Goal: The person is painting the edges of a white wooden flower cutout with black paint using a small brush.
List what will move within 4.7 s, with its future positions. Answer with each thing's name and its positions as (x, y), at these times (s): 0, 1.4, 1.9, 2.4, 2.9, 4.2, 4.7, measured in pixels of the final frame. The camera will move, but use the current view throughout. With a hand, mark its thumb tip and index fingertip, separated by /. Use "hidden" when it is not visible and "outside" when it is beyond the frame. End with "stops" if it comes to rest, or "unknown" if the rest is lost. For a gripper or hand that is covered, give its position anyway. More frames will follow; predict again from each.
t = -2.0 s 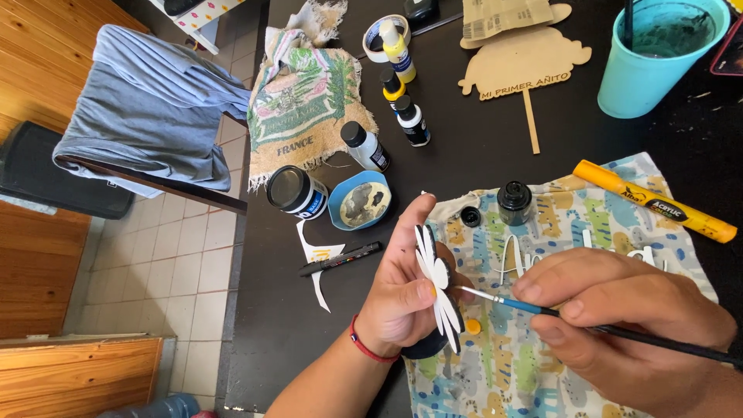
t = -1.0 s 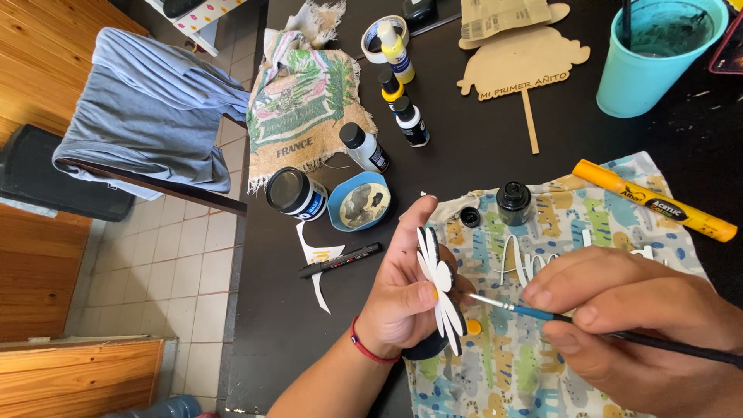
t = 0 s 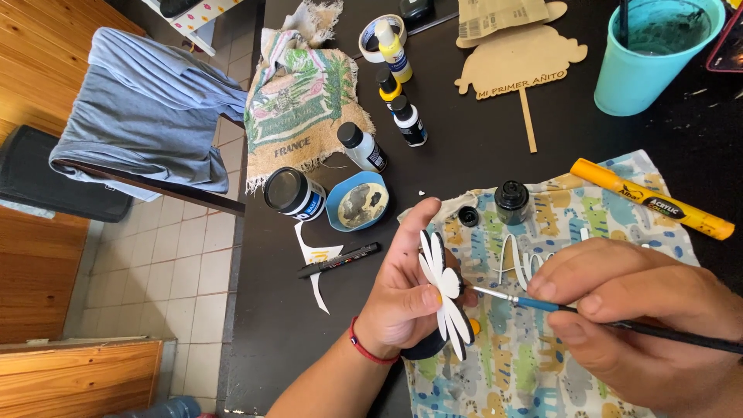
white wooden flower cutout: (445, 295) (452, 301) (457, 304) (454, 304) (460, 307) (470, 316) (472, 315)
small paintbrush with black and blue handle: (620, 324) (636, 317) (645, 313) (633, 227) (609, 247) (570, 215) (572, 212)
left hand: (439, 294)/(436, 201) (446, 301)/(443, 205) (451, 306)/(446, 209) (448, 308)/(446, 205) (457, 308)/(452, 210) (463, 323)/(465, 224) (465, 323)/(466, 223)
right hand: (559, 323)/(587, 308) (577, 320)/(604, 305) (582, 311)/(617, 298) (625, 246)/(588, 242) (583, 275)/(565, 267) (545, 254)/(540, 269) (545, 251)/(543, 266)

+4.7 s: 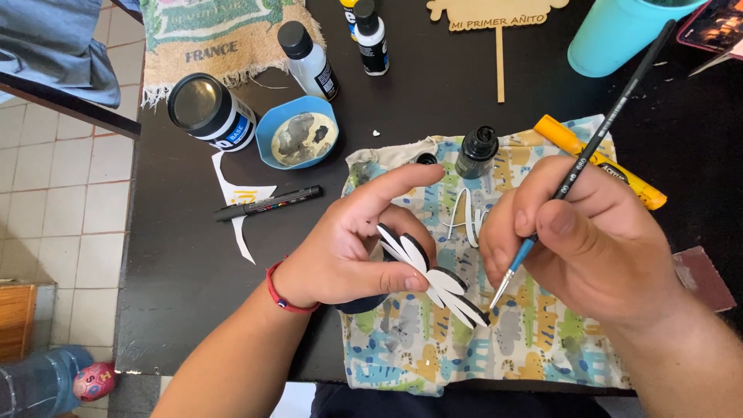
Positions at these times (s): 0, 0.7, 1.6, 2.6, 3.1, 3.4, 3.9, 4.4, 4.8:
white wooden flower cutout: (432, 276) (433, 278) (434, 283) (432, 284) (430, 284) (430, 284) (429, 284) (416, 270) (415, 272)
small paintbrush with black and blue handle: (579, 165) (574, 166) (574, 163) (574, 169) (575, 174) (577, 169) (575, 175) (663, 233) (604, 247)
left hand: (423, 285)/(437, 170) (423, 286)/(438, 170) (427, 291)/(440, 178) (424, 293)/(439, 183) (423, 292)/(437, 182) (424, 293)/(439, 182) (424, 295)/(436, 178) (409, 272)/(426, 166) (406, 277)/(432, 179)
right hand: (542, 210)/(527, 227) (536, 211)/(521, 227) (522, 208)/(509, 221) (526, 212)/(514, 228) (530, 221)/(516, 237) (521, 224)/(505, 233) (527, 220)/(517, 238) (617, 264)/(621, 228) (547, 271)/(553, 246)

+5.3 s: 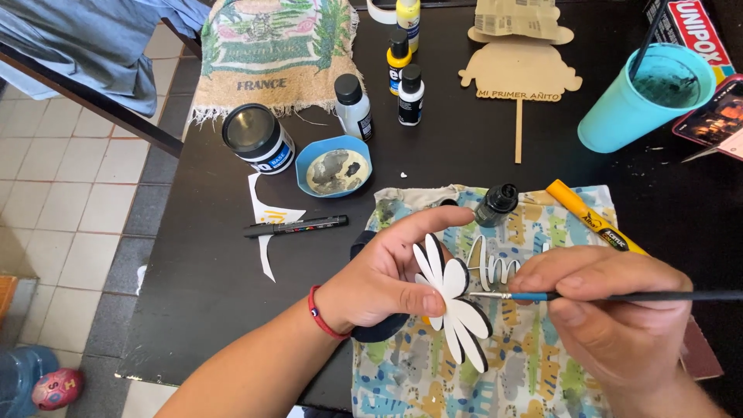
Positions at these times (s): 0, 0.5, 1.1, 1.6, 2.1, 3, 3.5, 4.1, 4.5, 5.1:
white wooden flower cutout: (449, 302) (450, 300) (452, 300) (454, 300) (451, 298) (456, 299) (449, 286) (450, 292) stops
small paintbrush with black and blue handle: (621, 297) (617, 313) (626, 310) (639, 306) (688, 224) (668, 225) (673, 238) (619, 264) stops
left hand: (443, 305)/(468, 215) (444, 304)/(469, 210) (445, 301)/(465, 209) (448, 301)/(468, 208) (445, 301)/(461, 220) (449, 303)/(468, 239) (441, 289)/(462, 220) (443, 295)/(462, 223) (442, 295)/(457, 219) (441, 294)/(454, 220)
right hand: (557, 309)/(565, 292) (555, 318)/(565, 297) (572, 317)/(580, 297) (584, 311)/(593, 291) (582, 209)/(596, 198) (562, 201)/(564, 196) (625, 251)/(635, 227) (573, 280)/(579, 258) (562, 271)/(564, 259) (554, 270)/(557, 261)

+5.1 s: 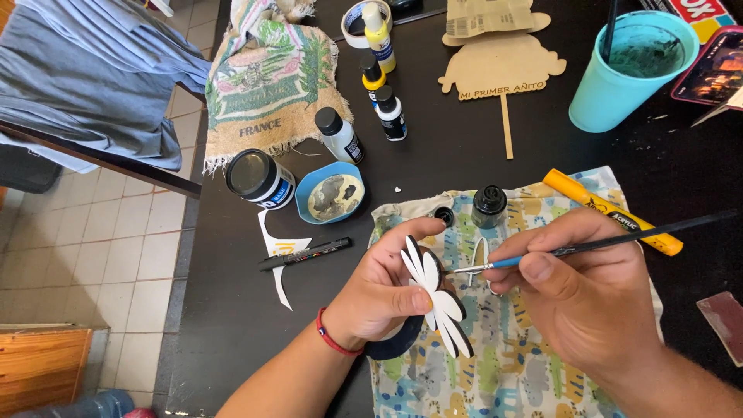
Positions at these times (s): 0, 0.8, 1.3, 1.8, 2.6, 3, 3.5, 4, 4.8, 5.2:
white wooden flower cutout: (437, 298) (439, 299) (439, 300) (440, 300) (442, 300) (444, 302) (446, 309) stops
small paintbrush with black and blue handle: (592, 245) (595, 247) (595, 248) (592, 251) (586, 256) (589, 259) (576, 255) (566, 251) (570, 253) (574, 254)
left hand: (429, 300)/(440, 225) (433, 303)/(442, 225) (434, 302)/(443, 224) (435, 303)/(446, 224) (435, 306)/(447, 224) (435, 306)/(449, 223) (434, 313)/(450, 228) stops
right hand: (530, 263)/(536, 253) (537, 262)/(544, 251) (538, 265)/(542, 254) (532, 269)/(538, 257) (522, 274)/(533, 264) (544, 278)/(557, 260) (532, 284)/(541, 264) (528, 282)/(534, 263) stops

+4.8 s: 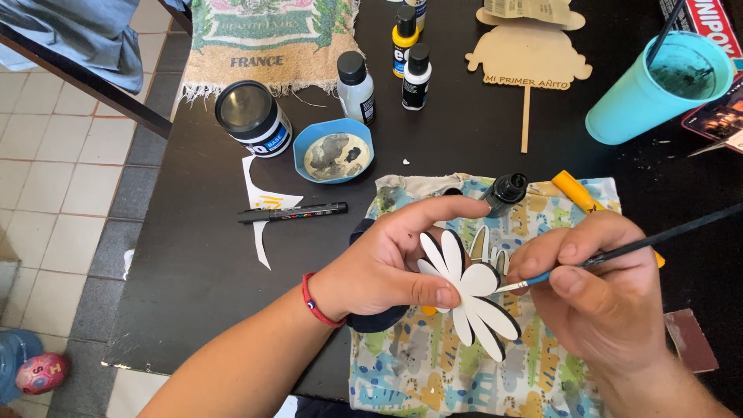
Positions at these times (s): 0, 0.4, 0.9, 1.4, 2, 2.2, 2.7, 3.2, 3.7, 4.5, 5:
white wooden flower cutout: (466, 295) (466, 292) (467, 293) (457, 289) (458, 290) (458, 290) (460, 288) (460, 287) (460, 291) (458, 292) (451, 290)
small paintbrush with black and blue handle: (618, 252) (627, 254) (639, 258) (645, 266) (636, 262) (635, 262) (637, 267) (645, 273) (651, 269) (706, 246) (660, 237)
left hand: (455, 298)/(482, 209) (455, 294)/(479, 205) (457, 297)/(479, 206) (459, 293)/(472, 200) (457, 296)/(473, 199) (458, 294)/(473, 200) (455, 293)/(470, 200) (458, 292)/(473, 200) (457, 295)/(471, 202) (456, 296)/(467, 210) (453, 295)/(465, 217)
right hand: (560, 278)/(569, 260) (565, 279)/(575, 261) (590, 275)/(595, 257) (569, 280)/(578, 268) (568, 281)/(582, 265) (560, 281)/(573, 266) (572, 282)/(585, 267) (578, 284)/(594, 265) (580, 282)/(593, 266) (682, 262)/(633, 247) (645, 258)/(605, 243)

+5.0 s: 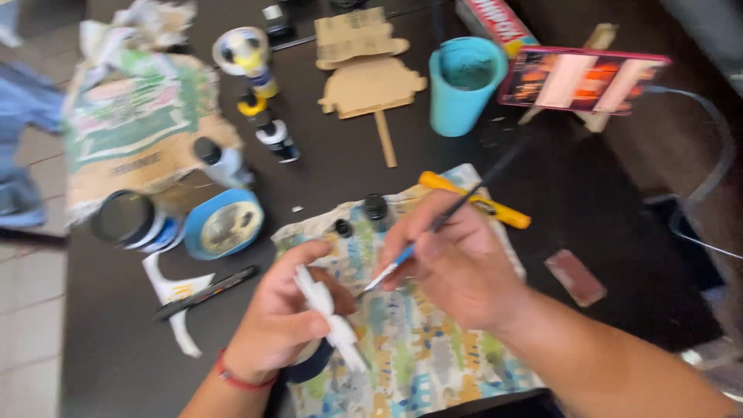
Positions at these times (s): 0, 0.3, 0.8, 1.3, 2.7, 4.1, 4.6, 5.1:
small paintbrush with black and blue handle: (439, 221) (439, 230) (445, 231) (453, 226) (451, 233) (404, 219) (402, 219) (408, 219)
left hand: (327, 323)/(329, 248) (326, 325)/(336, 244) (332, 326)/(339, 244) (334, 326)/(341, 247) (337, 326)/(341, 241) (333, 327)/(340, 318) stops
right hand: (424, 244)/(414, 237) (412, 260)/(406, 247) (405, 264)/(404, 252) (413, 251)/(411, 246) (410, 260)/(411, 254) (390, 260)/(391, 264) (383, 263)/(387, 265) (389, 263)/(390, 268)

